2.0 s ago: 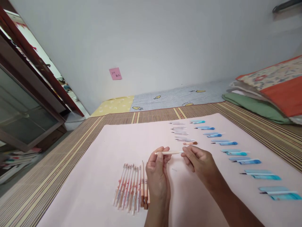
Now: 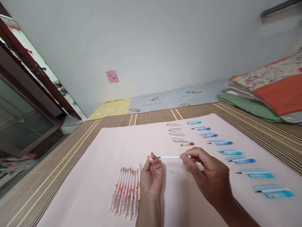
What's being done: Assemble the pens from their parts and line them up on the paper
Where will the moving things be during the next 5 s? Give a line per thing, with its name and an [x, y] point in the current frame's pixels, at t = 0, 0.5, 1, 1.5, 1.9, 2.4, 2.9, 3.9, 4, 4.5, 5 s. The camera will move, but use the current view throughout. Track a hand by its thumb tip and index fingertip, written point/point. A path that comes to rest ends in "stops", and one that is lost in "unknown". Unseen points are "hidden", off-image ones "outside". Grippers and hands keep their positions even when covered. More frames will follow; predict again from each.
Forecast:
cream pen front barrel: [151, 160] [169, 159] [164, 158] [171, 165] [166, 161] [150, 172] [149, 172] [148, 172] [148, 172] [149, 172] [149, 169]
white ink refill: [173, 157] [174, 144] [178, 142] [175, 143] [172, 143] [178, 151] [169, 156] [165, 158] [165, 158] [163, 159] [161, 160]
left hand: [151, 158]/[151, 154] [166, 155]/[168, 155] [159, 154]/[162, 152] [175, 163]/[178, 165] [172, 159]/[172, 163] [151, 155]/[153, 156] [148, 155]/[149, 154] [145, 155]/[146, 155] [145, 155]/[146, 155] [146, 155]/[148, 156] [149, 153]/[151, 160]
right hand: [184, 156]/[185, 161] [178, 148]/[177, 153] [178, 150]/[179, 154] [175, 148]/[175, 155] [178, 147]/[177, 154] [191, 145]/[190, 152] [183, 156]/[182, 158] [176, 161]/[176, 163] [177, 160]/[177, 163] [172, 165]/[173, 164] [168, 163]/[167, 170]

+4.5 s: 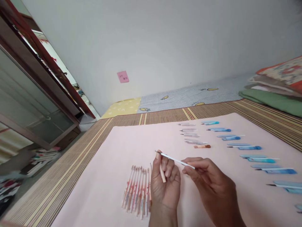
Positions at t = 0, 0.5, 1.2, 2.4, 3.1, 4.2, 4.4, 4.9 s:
cream pen front barrel: [162, 173] [162, 170] [158, 167] [155, 167] [136, 164] [162, 162] [173, 162] [174, 164]
white ink refill: [177, 160] [174, 161] [171, 161] [169, 163] [161, 174] [175, 168] [184, 167] [190, 161]
left hand: [159, 154]/[160, 156] [162, 153]/[164, 161] [162, 152]/[161, 158] [158, 153]/[159, 155] [128, 155]/[134, 153] [155, 150]/[162, 156] [171, 154]/[176, 159] [180, 162]/[180, 158]
right hand: [188, 167]/[188, 166] [183, 165]/[182, 173] [178, 167]/[176, 174] [177, 167]/[175, 177] [171, 178]/[170, 188] [180, 172]/[182, 180] [185, 168]/[187, 175] [195, 157]/[189, 158]

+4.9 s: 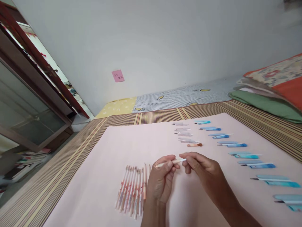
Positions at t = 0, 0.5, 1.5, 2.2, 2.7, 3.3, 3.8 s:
cream pen front barrel: [167, 163] [168, 162] [159, 157] [157, 156] [157, 158] [154, 156] [156, 160]
white ink refill: [181, 160] [183, 164] [168, 154] [167, 153] hidden hidden hidden
peach pen upper barrel with brown end: [195, 145] [195, 145] [188, 145] [176, 154] [173, 157] [172, 162] [170, 168]
left hand: [172, 161]/[173, 157] [170, 159]/[177, 159] [157, 155]/[159, 153] [155, 153]/[157, 152] [157, 152]/[160, 153] [159, 154]/[162, 150] [165, 160]/[169, 154]
right hand: [187, 156]/[181, 157] [188, 161]/[182, 157] [188, 146]/[188, 149] [179, 154]/[174, 155] [174, 157]/[170, 159] [170, 162]/[171, 166] [170, 164]/[171, 179]

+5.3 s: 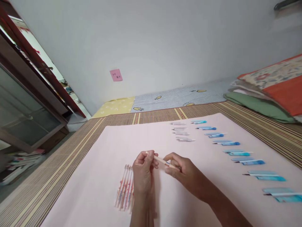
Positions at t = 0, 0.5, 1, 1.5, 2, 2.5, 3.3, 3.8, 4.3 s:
cream pen front barrel: [156, 158] [158, 157] [153, 156] [153, 156] [156, 160] [153, 157] [154, 162] [156, 175] [154, 174]
peach pen upper barrel with brown end: [171, 166] [171, 164] [169, 161] [170, 164] [169, 170] [165, 173] [166, 178] [160, 198] [154, 196]
left hand: [153, 151]/[154, 154] [155, 152]/[156, 150] [150, 150]/[150, 151] [150, 151]/[150, 146] [153, 156]/[156, 150] [150, 152]/[150, 158] [151, 153]/[153, 156] [126, 153]/[126, 151] [127, 153]/[128, 150]
right hand: [166, 166]/[166, 168] [171, 157]/[174, 170] [170, 161]/[170, 165] [166, 166]/[165, 162] [165, 167]/[167, 182] [160, 165]/[158, 172] [161, 166]/[159, 178] [157, 185]/[156, 180] [179, 168]/[176, 169]

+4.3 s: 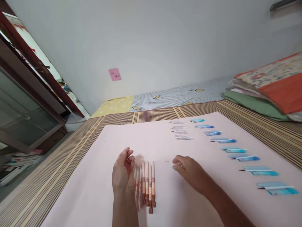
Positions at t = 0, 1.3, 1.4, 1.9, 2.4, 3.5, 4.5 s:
refill and translucent upper barrel bunch: [184, 138] [187, 146] [186, 150] [187, 154] stops
translucent pen front barrel: [180, 136] [180, 136] [180, 136] [180, 136] [181, 135] [165, 151] [163, 151]
left hand: [128, 151]/[128, 149] [149, 151]/[149, 150] [149, 152]/[150, 150] [149, 151]/[150, 150] [149, 151]/[150, 150] [165, 152]/[162, 149] [168, 153]/[163, 147]
right hand: [178, 165]/[175, 166] [196, 147]/[192, 148] [196, 152]/[192, 153] [199, 149]/[194, 151] [189, 137]/[185, 137] [171, 153]/[169, 154] [175, 150]/[171, 153]

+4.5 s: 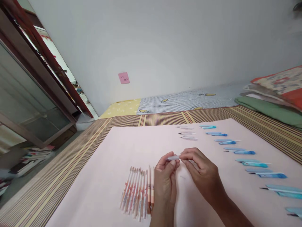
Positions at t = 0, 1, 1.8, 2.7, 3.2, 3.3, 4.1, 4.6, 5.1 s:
translucent pen front barrel: [173, 158] [179, 161] [188, 157] [162, 155] [156, 157] [156, 157] [157, 158] [164, 158] [166, 158]
small metal spring: [175, 168] [175, 168] [175, 168] [174, 169] [174, 169] [174, 168] [173, 160] [172, 158] [176, 158]
left hand: [177, 160]/[171, 153] [176, 162]/[174, 155] [160, 159]/[158, 156] [158, 157]/[157, 153] [156, 159]/[156, 155] [156, 158]/[156, 155] [157, 159]/[157, 156] [162, 158]/[162, 157] [163, 157]/[162, 156]
right hand: [185, 157]/[180, 160] [181, 163]/[181, 165] [187, 161]/[187, 163] [178, 166]/[174, 167] [177, 167]/[175, 170] [178, 165]/[177, 168] [176, 160]/[175, 163] [178, 159]/[176, 162] [181, 159]/[178, 162]

